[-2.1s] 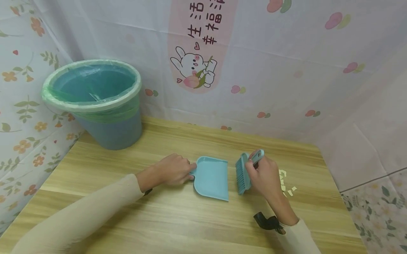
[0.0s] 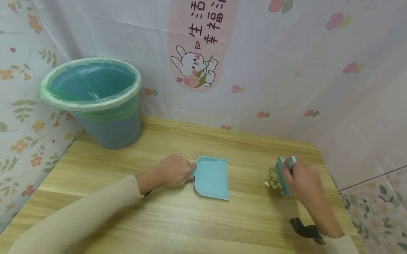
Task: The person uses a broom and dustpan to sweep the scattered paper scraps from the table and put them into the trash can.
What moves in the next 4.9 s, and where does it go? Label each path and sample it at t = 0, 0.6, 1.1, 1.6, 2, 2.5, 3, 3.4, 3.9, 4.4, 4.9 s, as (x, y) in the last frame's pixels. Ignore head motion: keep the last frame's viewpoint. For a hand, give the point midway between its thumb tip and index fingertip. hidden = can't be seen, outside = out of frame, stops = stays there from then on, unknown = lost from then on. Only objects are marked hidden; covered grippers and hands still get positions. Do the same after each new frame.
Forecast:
small teal hand brush: (284, 175) (267, 172) (262, 171) (270, 172) (258, 161) (249, 167) (260, 167) (258, 172) (251, 166) (245, 164) (243, 168)
pile of yellow paper scraps: (273, 180) (263, 180) (253, 176) (253, 177) (253, 177) (251, 178) (249, 180) (249, 180) (245, 175) (243, 175) (242, 177)
right hand: (289, 167) (271, 168) (268, 164) (276, 165) (262, 157) (253, 167) (266, 163) (261, 167) (257, 162) (250, 163) (251, 168)

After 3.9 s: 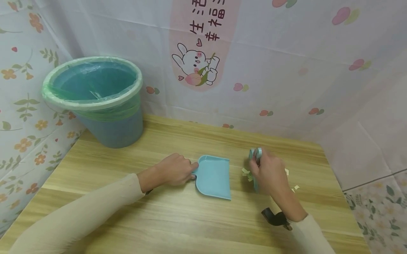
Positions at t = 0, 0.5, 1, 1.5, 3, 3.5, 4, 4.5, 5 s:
small teal hand brush: (254, 166) (247, 163) (246, 168) (241, 169) (248, 174) (233, 173) (234, 162) (246, 170) (246, 170)
pile of yellow paper scraps: (247, 174) (245, 174) (244, 177) (243, 176) (241, 178) (228, 175) (203, 178) stops
right hand: (259, 161) (252, 163) (253, 168) (246, 172) (251, 168) (236, 166) (243, 156) (253, 161) (252, 161)

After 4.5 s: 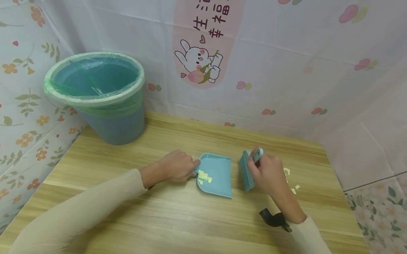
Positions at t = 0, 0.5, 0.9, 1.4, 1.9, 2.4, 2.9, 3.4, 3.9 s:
light blue dustpan: (214, 174) (215, 174) (215, 174) (216, 166) (215, 149) (207, 132) (189, 107) (160, 85) (131, 71)
pile of yellow paper scraps: (204, 176) (205, 176) (205, 176) (206, 168) (203, 153) (195, 138) (177, 114) (149, 95) (122, 81)
left hand: (196, 172) (196, 171) (198, 170) (196, 163) (192, 148) (182, 133) (163, 110) (134, 91) (101, 79)

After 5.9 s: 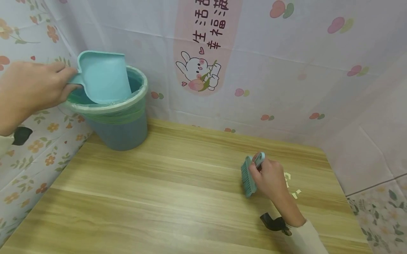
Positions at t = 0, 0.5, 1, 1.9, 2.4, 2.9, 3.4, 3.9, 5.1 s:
light blue dustpan: (104, 77) (100, 73) (108, 72) (174, 108) (196, 140) (211, 164) (218, 176) (218, 181) (218, 182)
left hand: (74, 75) (66, 81) (75, 80) (142, 113) (170, 142) (187, 163) (197, 174) (199, 177) (199, 179)

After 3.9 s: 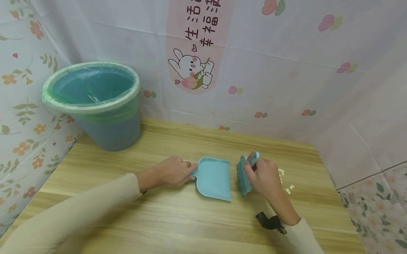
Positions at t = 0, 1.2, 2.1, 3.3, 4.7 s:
small teal hand brush: (245, 174) (245, 173) (280, 168) (262, 168) (261, 173)
pile of yellow paper scraps: (284, 180) (284, 180) (271, 186) (265, 184) (253, 182)
right hand: (252, 164) (251, 164) (290, 158) (266, 166) (268, 166)

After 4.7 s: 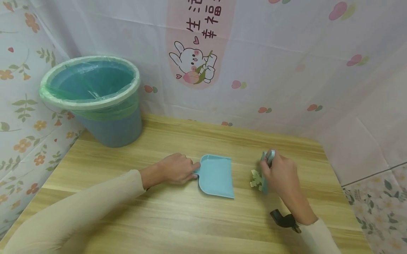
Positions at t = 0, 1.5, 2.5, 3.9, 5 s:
small teal hand brush: (265, 170) (261, 177) (262, 168) (250, 172) (243, 167)
pile of yellow paper scraps: (256, 180) hidden (258, 177) (245, 179) (242, 178)
right hand: (273, 164) (269, 172) (267, 166) (253, 167) (248, 164)

